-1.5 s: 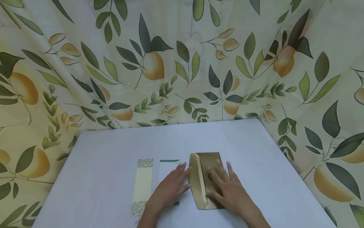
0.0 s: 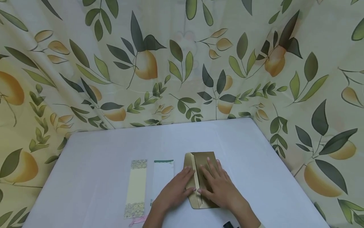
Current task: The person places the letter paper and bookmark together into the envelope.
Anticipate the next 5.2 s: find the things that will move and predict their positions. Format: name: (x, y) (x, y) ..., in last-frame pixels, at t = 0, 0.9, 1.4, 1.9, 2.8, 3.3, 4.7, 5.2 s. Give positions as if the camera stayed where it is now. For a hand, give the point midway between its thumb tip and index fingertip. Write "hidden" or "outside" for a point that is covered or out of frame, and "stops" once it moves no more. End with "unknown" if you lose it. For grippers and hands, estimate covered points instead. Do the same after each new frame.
left hand: (201, 178) (198, 181) (198, 183) (199, 183) (198, 183) (199, 183) (194, 180) (192, 179)

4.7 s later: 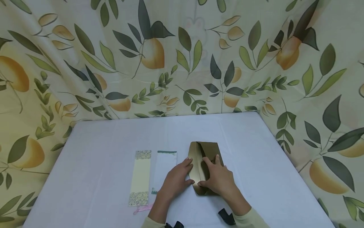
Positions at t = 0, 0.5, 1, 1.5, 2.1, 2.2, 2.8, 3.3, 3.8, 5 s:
white letter paper with green borders: (165, 167) (165, 167) (165, 167) (165, 167) (165, 167) (165, 167) (165, 167) (165, 174) (167, 173) (170, 169)
left hand: (199, 173) (196, 172) (192, 169) (186, 167) (177, 165) (176, 165) (171, 165) (173, 168) (174, 169) (175, 166)

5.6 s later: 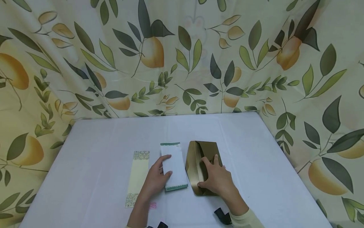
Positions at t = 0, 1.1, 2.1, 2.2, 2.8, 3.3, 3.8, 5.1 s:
white letter paper with green borders: (173, 166) (187, 163) (188, 163) (188, 163) (191, 163) (192, 164) (192, 164) (195, 164)
left hand: (178, 163) (190, 161) (192, 160) (192, 160) (194, 161) (195, 162) stops

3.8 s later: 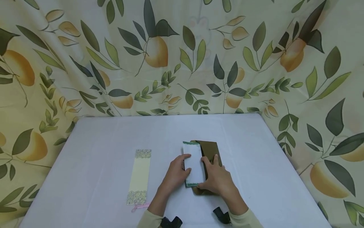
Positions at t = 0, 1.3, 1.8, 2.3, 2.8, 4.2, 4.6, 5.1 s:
white letter paper with green borders: (194, 164) (197, 163) (198, 163) (198, 163) (199, 164) (202, 165) stops
left hand: (197, 162) (199, 161) (200, 160) (202, 161) (203, 161) (208, 162) stops

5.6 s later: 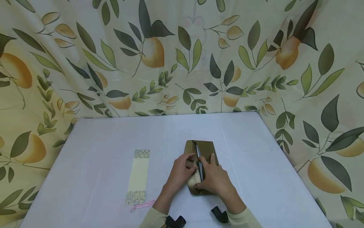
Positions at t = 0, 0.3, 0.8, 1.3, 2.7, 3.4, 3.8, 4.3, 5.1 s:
left hand: (203, 161) (200, 162) (192, 162) (182, 162) (156, 162) (146, 163) (143, 162) (143, 165) (152, 163)

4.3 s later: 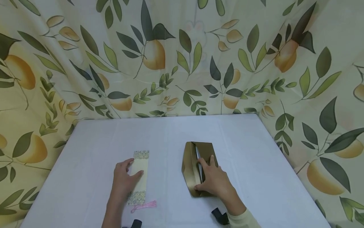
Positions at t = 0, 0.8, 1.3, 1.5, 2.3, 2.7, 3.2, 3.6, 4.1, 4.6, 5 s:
cream bookmark with pink tassel: (139, 177) (144, 172) (152, 165) (155, 165) (170, 163) (178, 162) (182, 162) (186, 162) (187, 163) (189, 168) (190, 165)
left hand: (144, 165) (152, 164) (159, 159) (162, 158) (176, 158) (183, 158) (186, 158) (189, 158) (191, 160) stops

